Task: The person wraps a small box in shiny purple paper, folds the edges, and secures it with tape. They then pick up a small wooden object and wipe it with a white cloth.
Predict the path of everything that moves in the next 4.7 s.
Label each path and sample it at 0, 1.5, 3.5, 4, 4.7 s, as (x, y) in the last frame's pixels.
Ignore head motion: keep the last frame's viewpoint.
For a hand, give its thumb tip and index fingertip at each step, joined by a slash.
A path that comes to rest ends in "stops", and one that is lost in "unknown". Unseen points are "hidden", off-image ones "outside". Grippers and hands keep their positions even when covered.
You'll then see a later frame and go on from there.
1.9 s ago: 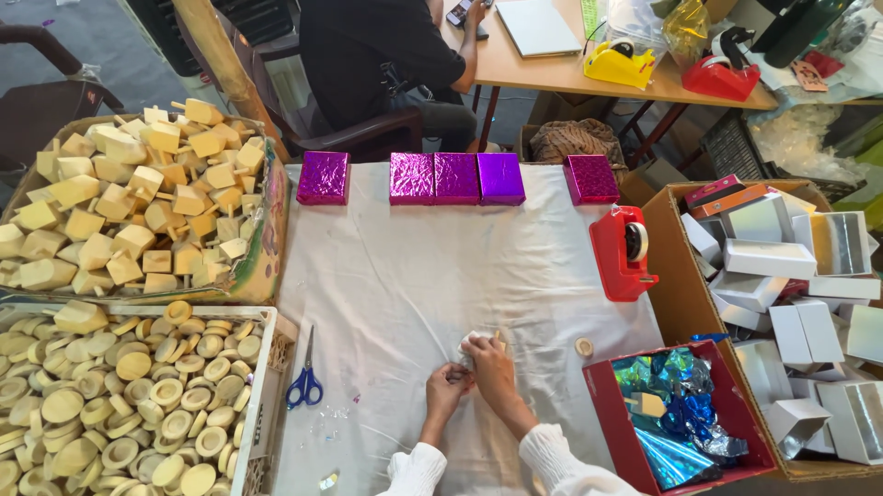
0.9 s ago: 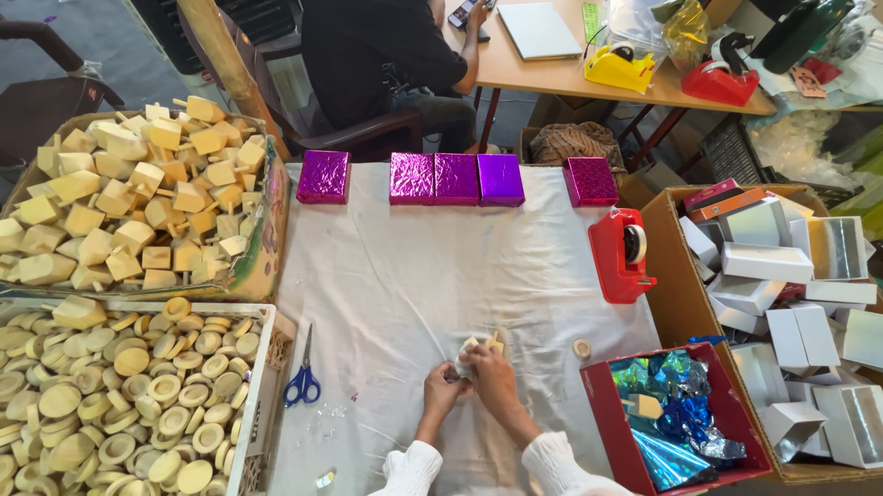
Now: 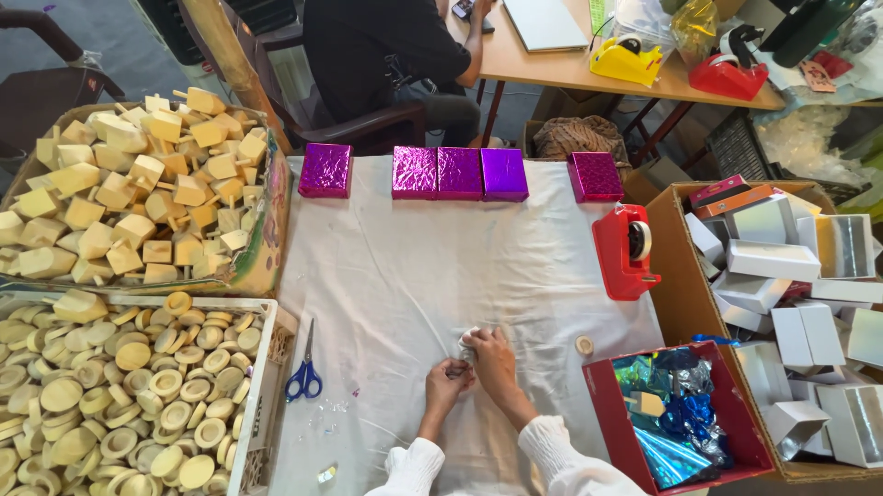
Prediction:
wooden dreidel top: hidden (476, 340) (473, 354) stops

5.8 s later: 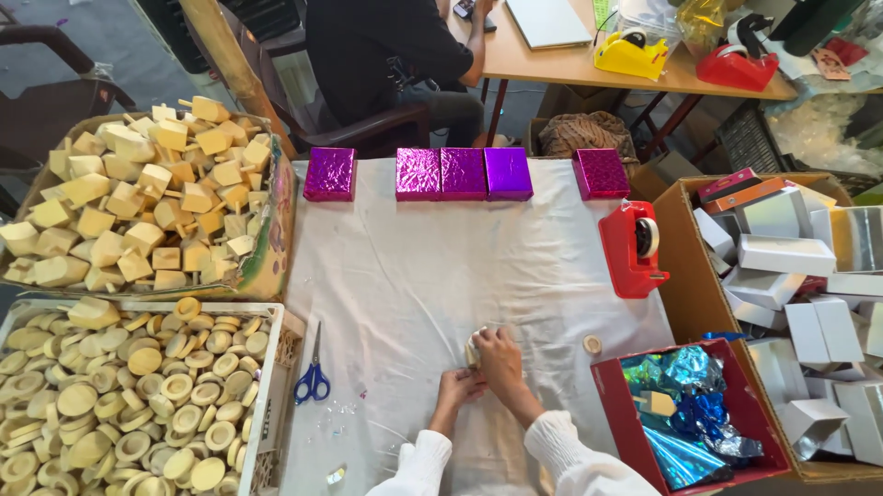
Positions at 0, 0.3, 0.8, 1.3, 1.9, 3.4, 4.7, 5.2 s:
small white wiping cloth: (477, 338) (471, 365) (469, 365) (476, 357) (485, 361) (465, 345) (456, 349) (473, 351)
right hand: (481, 355)/(473, 337) (480, 377)/(468, 359) (479, 379)/(466, 358) (484, 377)/(473, 351) (494, 374)/(481, 356) (472, 352)/(461, 344) (465, 359)/(452, 345) (479, 362)/(468, 349)

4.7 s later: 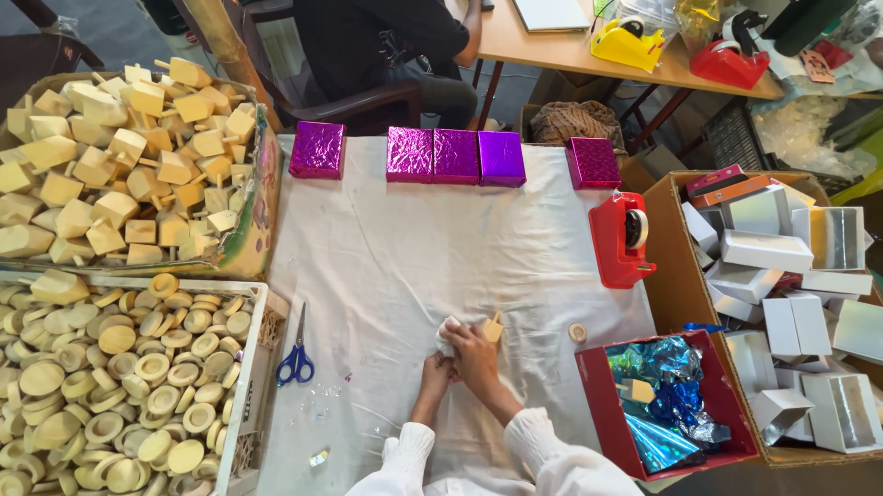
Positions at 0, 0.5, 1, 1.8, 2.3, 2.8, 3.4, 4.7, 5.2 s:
small white wiping cloth: (446, 336) (464, 339) (470, 339) (459, 333) (467, 341) (469, 328) (467, 332) (485, 362) (520, 384)
wooden dreidel top: hidden hidden hidden hidden (469, 330) hidden hidden (477, 337) (455, 310)
left hand: (453, 355)/(459, 357) (465, 358)/(467, 355) (467, 357)/(467, 355) (461, 355)/(463, 353) (466, 358)/(462, 352) (465, 354)/(470, 356) (467, 358)/(466, 357) (469, 358)/(470, 353) (450, 319)/(447, 320)
right hand: (455, 346)/(443, 332) (469, 350)/(459, 337) (474, 350)/(466, 335) (466, 347)/(456, 330) (473, 355)/(461, 342) (473, 337)/(465, 327) (472, 343)/(462, 331) (494, 383)/(481, 365) (523, 393)/(516, 376)

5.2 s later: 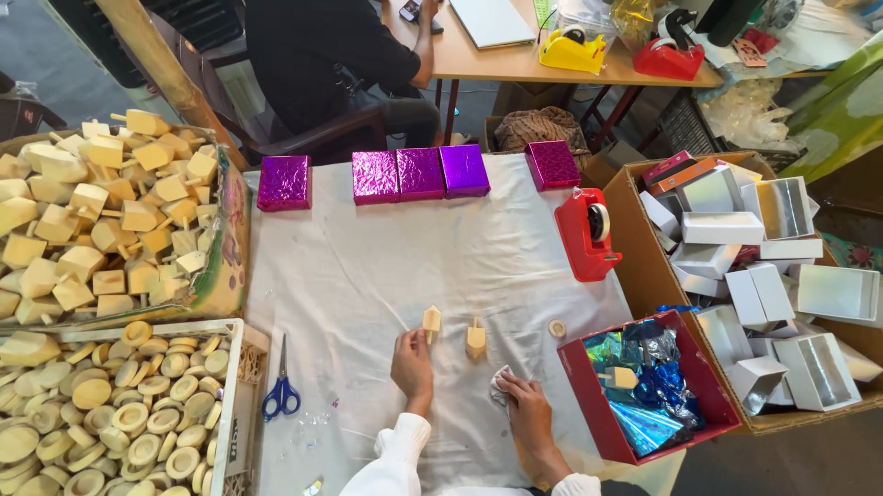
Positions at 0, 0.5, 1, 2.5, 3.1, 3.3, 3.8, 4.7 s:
small white wiping cloth: (501, 386) (504, 383) (501, 383) (456, 344) (454, 349) (454, 348) (463, 349) (457, 335)
wooden dreidel top: (476, 340) (477, 341) (463, 334) (456, 335) (453, 339) (454, 340) (455, 341) hidden
left hand: (426, 330)/(424, 331) (469, 330)/(474, 325) (465, 347)/(456, 349) (452, 360)/(462, 369) (460, 368)/(459, 369) (462, 368)/(461, 368) stops
right hand: (505, 394)/(497, 379) (509, 393)/(499, 377) (504, 393)/(496, 379) (466, 366)/(452, 346) (461, 368)/(447, 345) (465, 357)/(453, 347) (462, 368)/(454, 351) (461, 353)/(449, 335)

